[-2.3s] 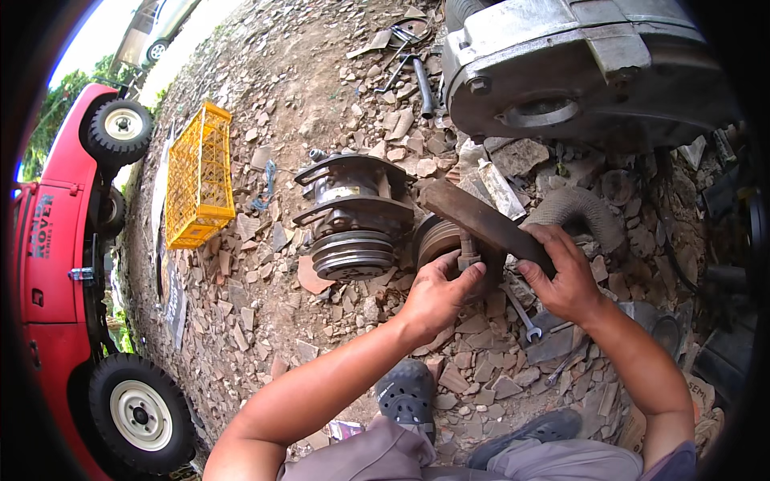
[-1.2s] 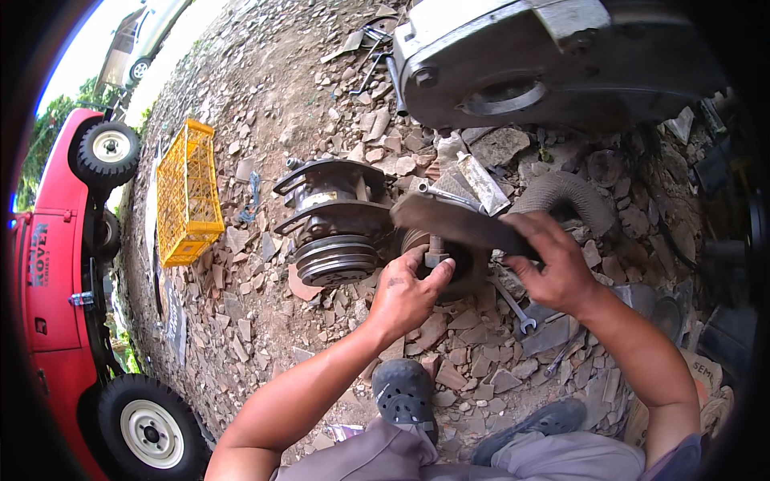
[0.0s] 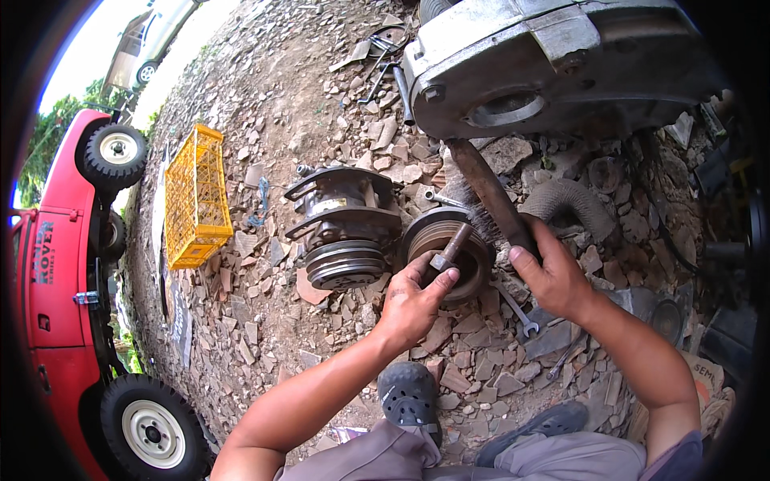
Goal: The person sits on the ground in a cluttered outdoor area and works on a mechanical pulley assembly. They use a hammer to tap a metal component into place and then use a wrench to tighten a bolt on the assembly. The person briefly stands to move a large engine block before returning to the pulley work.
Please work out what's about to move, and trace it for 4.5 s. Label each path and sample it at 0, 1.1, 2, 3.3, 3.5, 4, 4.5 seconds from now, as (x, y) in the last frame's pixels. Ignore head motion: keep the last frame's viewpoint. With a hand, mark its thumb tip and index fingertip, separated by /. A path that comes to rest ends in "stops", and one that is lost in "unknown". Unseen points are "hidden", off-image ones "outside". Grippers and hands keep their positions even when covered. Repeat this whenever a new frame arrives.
wooden-handled wire brush: (494, 201) (448, 235) (486, 221) (482, 231) (493, 233) (490, 228) (501, 236)
large hex-head bolt: (451, 249) (419, 247) (422, 234) (450, 251) (452, 245) stops
left hand: (458, 270)/(446, 253) (432, 259)/(430, 246) (424, 258)/(422, 249) (459, 260)/(448, 246) (453, 256)/(447, 244) (463, 254)/(462, 251) (458, 244)/(469, 249)
right hand: (509, 253)/(510, 225) (467, 272)/(478, 232) (505, 256)/(512, 222) (507, 262)/(509, 225) (519, 261)/(518, 225) (513, 262)/(513, 227) (517, 263)/(515, 232)

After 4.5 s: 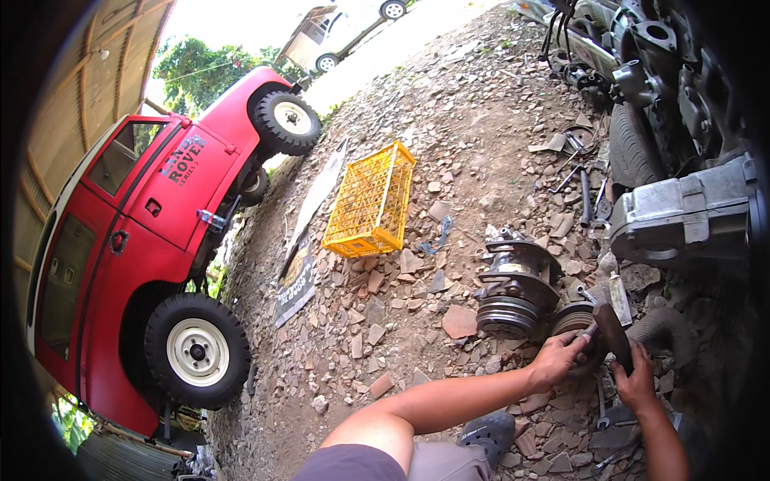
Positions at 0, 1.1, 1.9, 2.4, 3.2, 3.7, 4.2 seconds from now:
wooden-handled wire brush: (616, 339) (602, 329) (597, 334) (620, 346) (623, 353) (630, 343) (639, 330)
left hand: (589, 333)/(592, 341) (581, 336)/(578, 340) (584, 354)/(577, 334) (589, 351)/(580, 330) (591, 352)/(585, 327) (589, 354)/(582, 331) (584, 338)/(579, 339)
right hand: (618, 363)/(626, 339) (608, 356)/(619, 330) (609, 359)/(619, 335) (622, 369)/(634, 345) (625, 376)/(636, 353) (628, 368)/(639, 347) (629, 361)/(640, 341)

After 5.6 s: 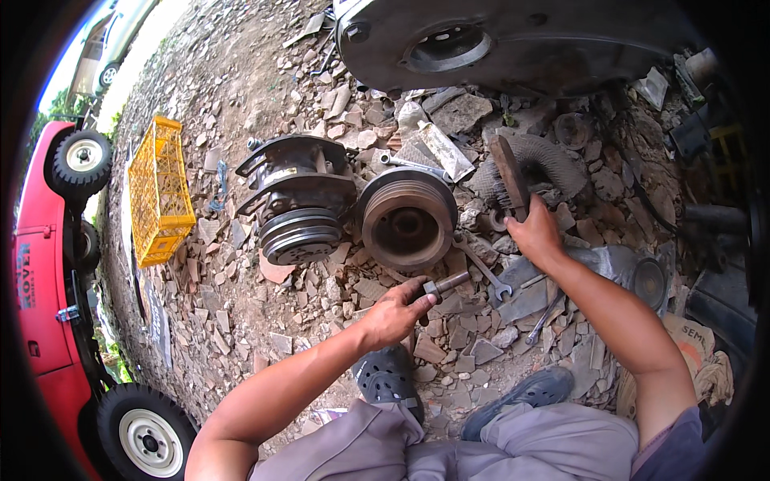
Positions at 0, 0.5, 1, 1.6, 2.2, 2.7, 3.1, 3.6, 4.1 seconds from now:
wooden-handled wire brush: (513, 183) (519, 210) (510, 213) (507, 209) (447, 223) stops
large hex-head bolt: (446, 285) (443, 259) (458, 245) (478, 254) (481, 243) (489, 243) (492, 246) (477, 263) (480, 272)
thick round metal washer: (499, 220) (491, 236) (492, 228) (467, 256) (467, 248) (496, 242) (484, 247) (458, 261) (463, 270)
left hand: (437, 297)/(427, 281) (429, 272)/(430, 252) (437, 268)/(433, 239) (446, 270)/(453, 236) (450, 271)/(445, 233) (468, 277)/(451, 233) (463, 269)/(450, 232) (427, 256)/(458, 249) (433, 256)/(463, 254)
right hand: (508, 217)/(525, 205) (509, 234)/(502, 222) (503, 227)/(486, 224) (504, 243)/(487, 227) (519, 275)/(480, 199) (507, 281)/(478, 212) (483, 292)/(471, 215) (450, 307)/(464, 231) (448, 314)/(464, 241)

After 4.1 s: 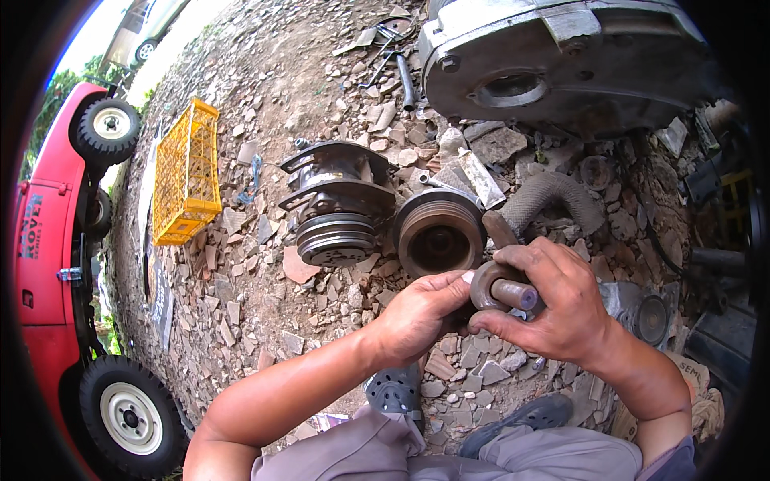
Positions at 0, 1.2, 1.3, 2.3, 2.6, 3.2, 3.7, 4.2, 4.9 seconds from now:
wooden-handled wire brush: (503, 236) (503, 236) (503, 236) (509, 264) (511, 260) (556, 244) (549, 237) (548, 234) (567, 243)
large hex-head bolt: (508, 291) (492, 289) (491, 289) (502, 317) stops
thick round metal washer: (493, 287) (482, 291) (480, 291) (502, 317) stops
rusty grooved crankshaft pulley: (439, 236) (439, 236) (439, 236) (444, 242) (442, 242) (429, 259) (439, 280) (471, 310) (446, 305)
left hand: (470, 271)/(495, 273) (463, 283)/(475, 291) (461, 284)/(472, 291) (426, 245)/(420, 225) (425, 233)/(421, 214) (437, 222)/(425, 210) (452, 264)/(425, 236) (482, 332)/(456, 302) (444, 306)/(418, 273)
right hand: (482, 324)/(504, 259) (496, 294)/(502, 278) (496, 295)/(502, 281) (524, 298)/(547, 269) (532, 292)/(541, 270) (572, 265)/(568, 253) (568, 264)/(563, 251) (564, 258)/(558, 248) (570, 263)/(566, 253)

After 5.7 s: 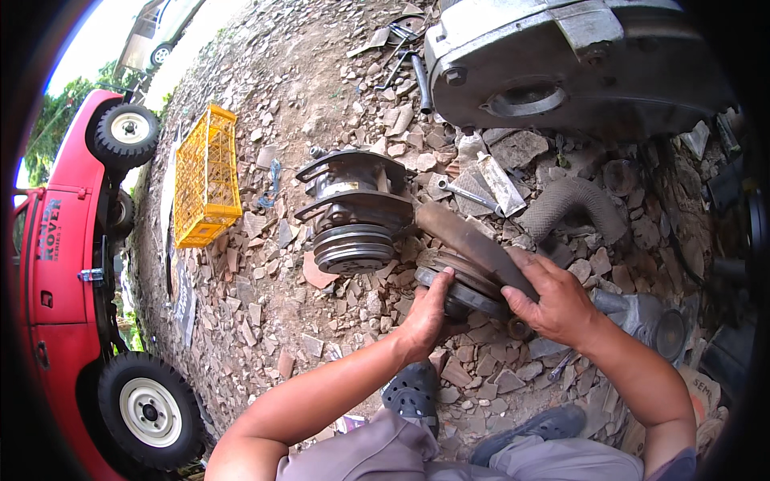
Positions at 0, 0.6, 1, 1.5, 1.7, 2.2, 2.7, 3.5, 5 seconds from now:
wooden-handled wire brush: (481, 251) (478, 262) (544, 269) (546, 305) (501, 286) (538, 299) (558, 328) (490, 280) (535, 251)
rusty grooved crankshaft pulley: (464, 286) (461, 286) (466, 282) (465, 283) (470, 283) (467, 283) (465, 284) (465, 281) (457, 271)
left hand: (448, 267)/(464, 282) (445, 267)/(461, 287) (454, 281)/(455, 295) (464, 306)/(446, 297) (469, 310)/(444, 305) (473, 312)/(448, 307) (470, 310)/(449, 303) (466, 310)/(439, 303) (449, 309)/(435, 287)
right hand: (512, 297)/(514, 256) (513, 295)/(513, 257) (559, 308)/(563, 271) (568, 332)/(568, 295) (534, 323)/(534, 283) (559, 332)/(560, 290) (573, 360)/(576, 323) (519, 322)/(522, 278) (547, 302)/(558, 258)

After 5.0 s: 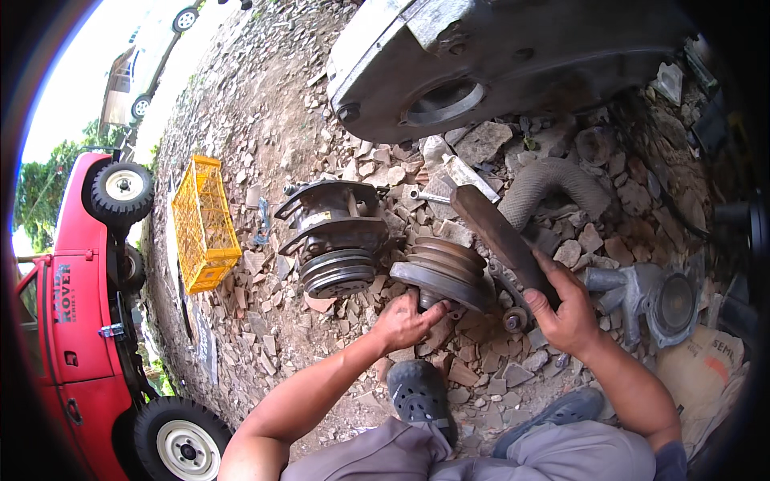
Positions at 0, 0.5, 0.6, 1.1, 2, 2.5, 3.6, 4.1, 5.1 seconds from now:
wooden-handled wire brush: (508, 245) (514, 239) (497, 265) (515, 249) (438, 195) (427, 201) (520, 281) (435, 300) (457, 284)
rusty grooved crankshaft pulley: (442, 277) (437, 268) (439, 268) (434, 245) stops
left hand: (442, 313)/(428, 294) (440, 305)/(426, 292) (440, 298)/(428, 289) (452, 256)/(424, 262) (438, 296)/(421, 287) (452, 322)/(433, 315) (452, 351)/(436, 338) (460, 385)/(439, 375) (464, 397)/(451, 377)
right hand: (529, 294)/(534, 248) (527, 295)/(531, 250) (522, 300)/(523, 259) (538, 292)/(543, 252) (484, 228)/(462, 187) (479, 233)/(450, 194) (550, 313)/(539, 271) (488, 293)/(459, 276) (519, 277)/(491, 257)

